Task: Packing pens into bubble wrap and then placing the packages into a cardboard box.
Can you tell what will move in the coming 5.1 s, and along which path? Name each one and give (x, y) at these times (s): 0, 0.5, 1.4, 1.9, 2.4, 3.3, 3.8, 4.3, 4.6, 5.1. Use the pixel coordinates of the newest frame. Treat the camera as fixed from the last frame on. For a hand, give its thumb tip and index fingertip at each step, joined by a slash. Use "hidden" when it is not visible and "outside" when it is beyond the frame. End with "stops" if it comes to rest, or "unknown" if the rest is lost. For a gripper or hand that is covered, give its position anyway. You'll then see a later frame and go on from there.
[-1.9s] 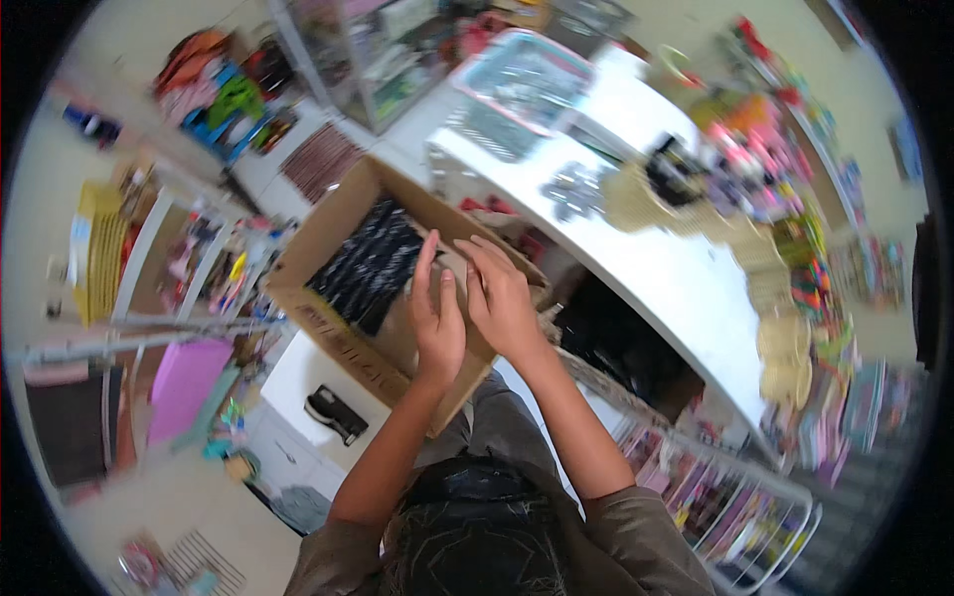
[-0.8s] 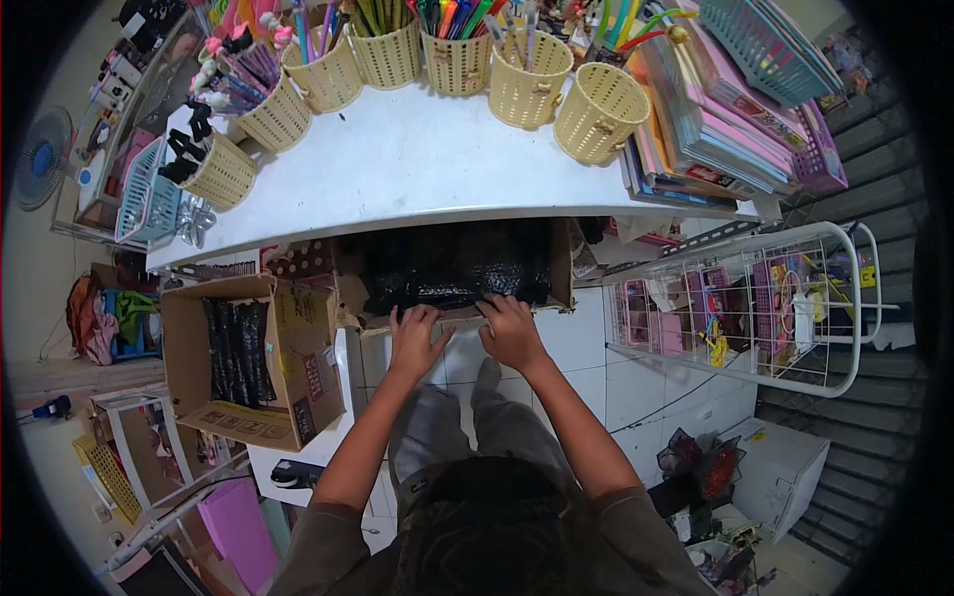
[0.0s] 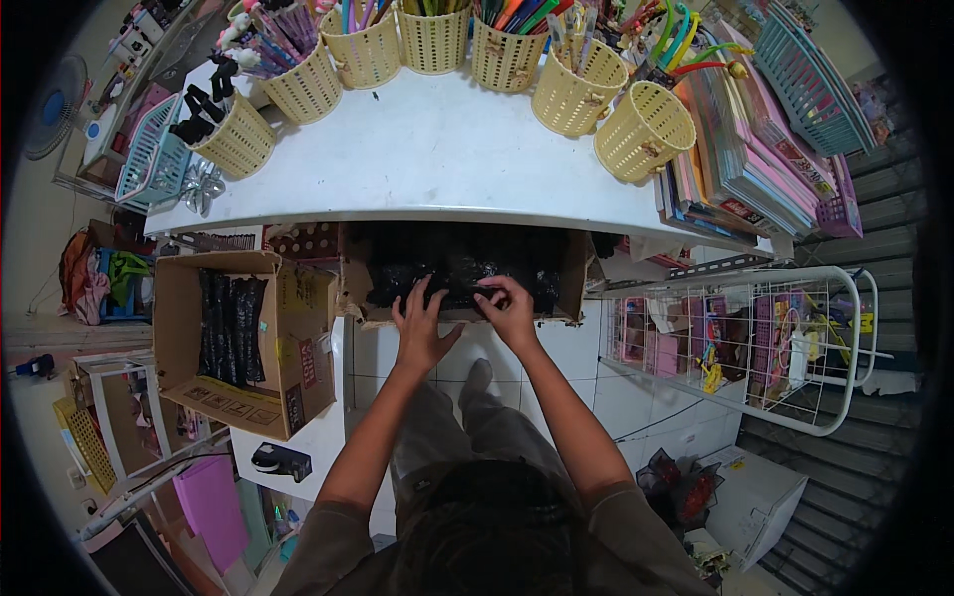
black bubble wrap sheet: (462, 285) (458, 271) (493, 187) (440, 130) (435, 123) (440, 142) (442, 143) (438, 129) (420, 111) (420, 111)
left hand: (458, 329)/(443, 290) (464, 319)/(448, 282) (390, 251)/(382, 251) (363, 209)/(379, 188) (416, 175)/(429, 141) (425, 186)/(431, 133) (413, 197)/(418, 136) (426, 170)/(429, 125) (460, 124)/(453, 121) (401, 81)/(392, 69)
right hand: (473, 303)/(479, 278) (512, 263)/(524, 254) (543, 199)/(541, 185) (518, 169)/(570, 121) (469, 170)/(466, 142) (443, 190)/(443, 141) (447, 184)/(457, 135) (462, 177)/(463, 135) (494, 136)/(494, 112) (453, 81)/(452, 55)

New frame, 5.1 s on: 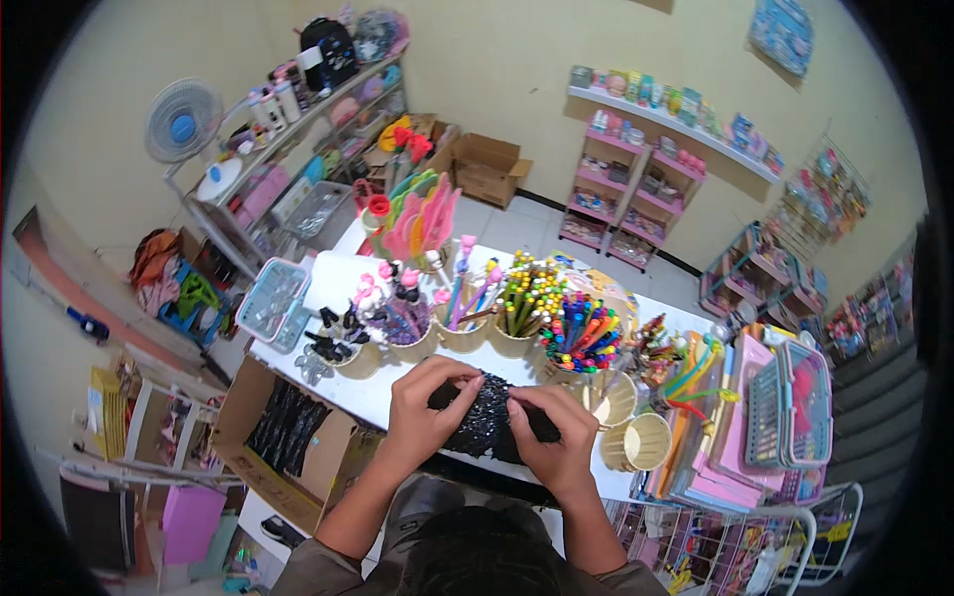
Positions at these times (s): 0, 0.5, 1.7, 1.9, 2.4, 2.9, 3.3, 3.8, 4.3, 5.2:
brown pen with topper: (475, 316) (470, 313) (492, 347) (505, 399) (492, 436) (490, 439) stops
blue pen with topper: (455, 298) (455, 298) (455, 298) (455, 298) (455, 298) (455, 298) (455, 298) (455, 298) (467, 281) (476, 290)
left hand: (480, 383)/(477, 372) (471, 360)/(471, 320) (473, 358)/(481, 329) (462, 397)/(472, 380) (445, 437)/(451, 422) (440, 436)/(446, 424) (440, 430)/(447, 417) (463, 358)/(465, 340) (464, 303)/(460, 260) (475, 291)/(477, 274)
right hand: (511, 406)/(515, 390) (501, 346)/(493, 309) (518, 363)/(521, 342) (546, 417)/(555, 400) (531, 455)/(539, 439) (531, 456)/(537, 443) (531, 452)/(538, 440) (496, 396)/(503, 387) (485, 284)/(471, 260) (485, 280)/(490, 260)

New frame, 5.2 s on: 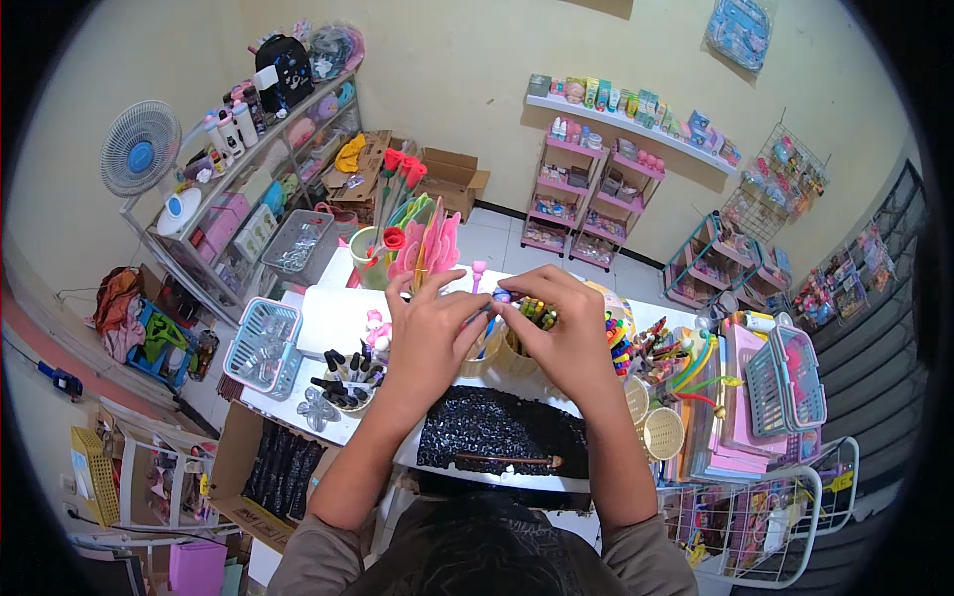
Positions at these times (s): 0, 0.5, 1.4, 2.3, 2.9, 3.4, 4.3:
blue pen with topper: (492, 317) (555, 351) (506, 450) stops
purple pen with pink topper: (475, 283) (475, 283) (475, 283) (475, 283) (475, 283) (474, 302) (507, 323)
left hand: (487, 317)/(485, 300) (506, 368)/(511, 349) (466, 456)/(470, 444) (463, 455)/(466, 439) (488, 383)/(488, 367) (470, 300)/(462, 277) (507, 331)/(511, 308)
right hand: (504, 307)/(505, 286) (607, 348)/(625, 327) (556, 451)/(568, 440) (561, 451)/(561, 440) (529, 403)/(529, 392) (480, 280)/(481, 255) (550, 310)/(542, 277)

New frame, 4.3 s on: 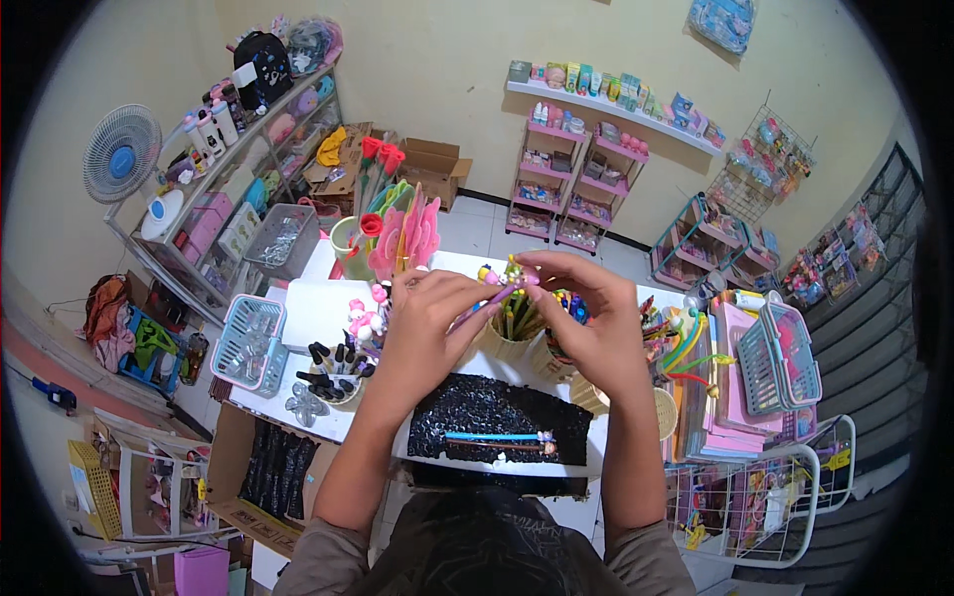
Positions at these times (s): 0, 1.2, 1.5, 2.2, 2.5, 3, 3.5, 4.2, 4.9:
purple pen with pink topper: (490, 304) (496, 438) (494, 438) (496, 441) (501, 447) stops
white pen with topper: (433, 288) (433, 288) (433, 288) (433, 288) (433, 288) (433, 288) (432, 276) (514, 313) (515, 436)
left hand: (491, 313)/(494, 289) (459, 441)/(462, 428) (459, 443)/(461, 428) (467, 443)/(470, 418) (475, 383)/(474, 355) (446, 330)/(419, 260) (451, 329)/(415, 249) (475, 334)/(483, 310) (477, 446)/(485, 429)
right hand: (533, 289)/(524, 256) (554, 449)/(557, 431) (554, 448)/(556, 429) (557, 442)/(561, 424) (531, 418)/(530, 400) (441, 289)/(434, 264) (434, 281)/(432, 262) (554, 320)/(552, 292) (553, 444)/(557, 428)

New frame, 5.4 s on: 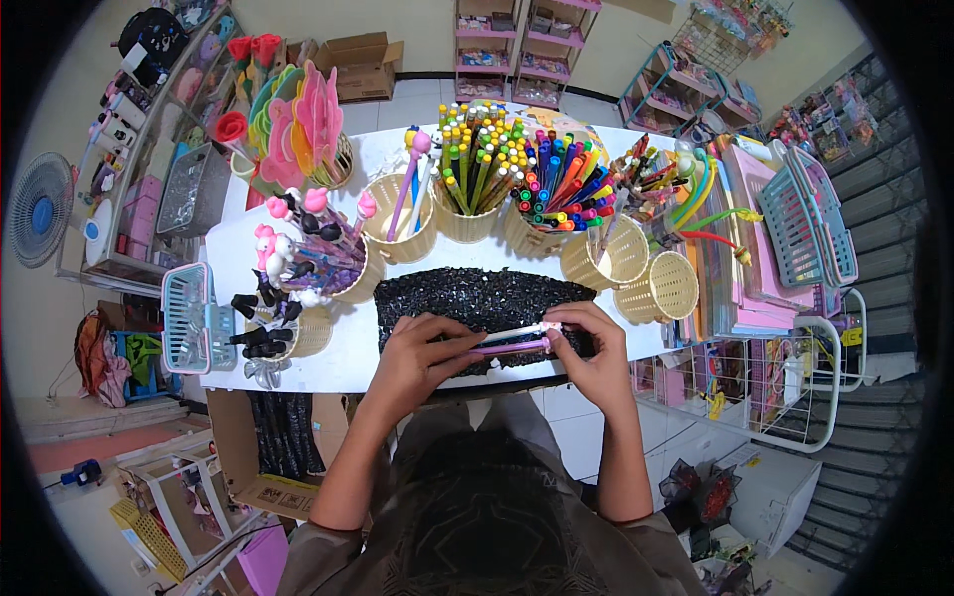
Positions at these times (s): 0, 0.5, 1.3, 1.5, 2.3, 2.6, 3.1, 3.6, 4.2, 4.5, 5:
blue pen with topper: (504, 341) (504, 341) (500, 331) (497, 331) (500, 327) (499, 326) (485, 330) (467, 332) (492, 331) hidden hidden
purple pen with pink topper: (504, 349) (504, 349) (495, 336) (494, 334) (498, 329) (497, 327) (492, 329) (488, 329) (495, 330) (508, 324) (519, 319)
white pen with topper: (516, 332) (512, 334) (501, 325) (500, 325) (498, 322) (497, 320) (481, 327) (472, 321) (495, 325) (506, 322) hidden
left hand: (473, 361)/(479, 337) (468, 361)/(477, 337) (467, 358)/(480, 328) (469, 368)/(480, 328) (465, 354)/(477, 332) (454, 355)/(468, 334) (420, 366)/(436, 348) (422, 363)/(433, 348) (434, 341)/(434, 332) (440, 335)/(435, 326) (449, 349)/(445, 333)
right hand: (551, 335)/(548, 316) (537, 372)/(540, 345) (524, 346)/(529, 333) (524, 343)/(529, 331) (529, 349)/(532, 328) (530, 343)/(533, 332) (529, 344)/(531, 330) (527, 348)/(532, 334) (530, 344)/(532, 332) (528, 335)/(532, 325) (528, 327)/(533, 317)

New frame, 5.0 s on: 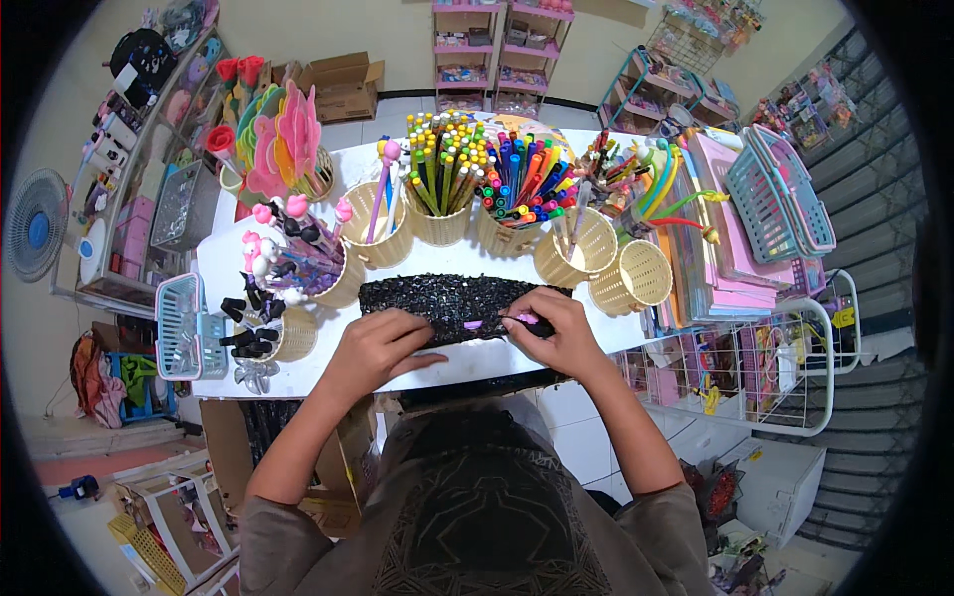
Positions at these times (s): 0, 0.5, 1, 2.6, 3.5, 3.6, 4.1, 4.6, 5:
black bubble wrap sheet: (465, 308) (465, 304) (466, 300) (446, 321) (456, 316) (457, 316) (457, 313) (461, 326) (447, 343)
left hand: (432, 351)/(427, 335) (437, 344)/(431, 325) (436, 336)/(428, 318) (427, 355)/(408, 337) (421, 329)/(406, 324) (422, 327)/(409, 324) (437, 334)/(421, 321) (437, 339)/(432, 313) (415, 373)/(410, 351)
right hand: (508, 326)/(512, 316) (514, 353)/(514, 340) (522, 329)/(509, 306) (497, 337)/(502, 301) (500, 322)/(501, 295) (504, 327)/(500, 292) (500, 324)/(498, 295) (499, 340)/(510, 318) (479, 354)/(473, 325)

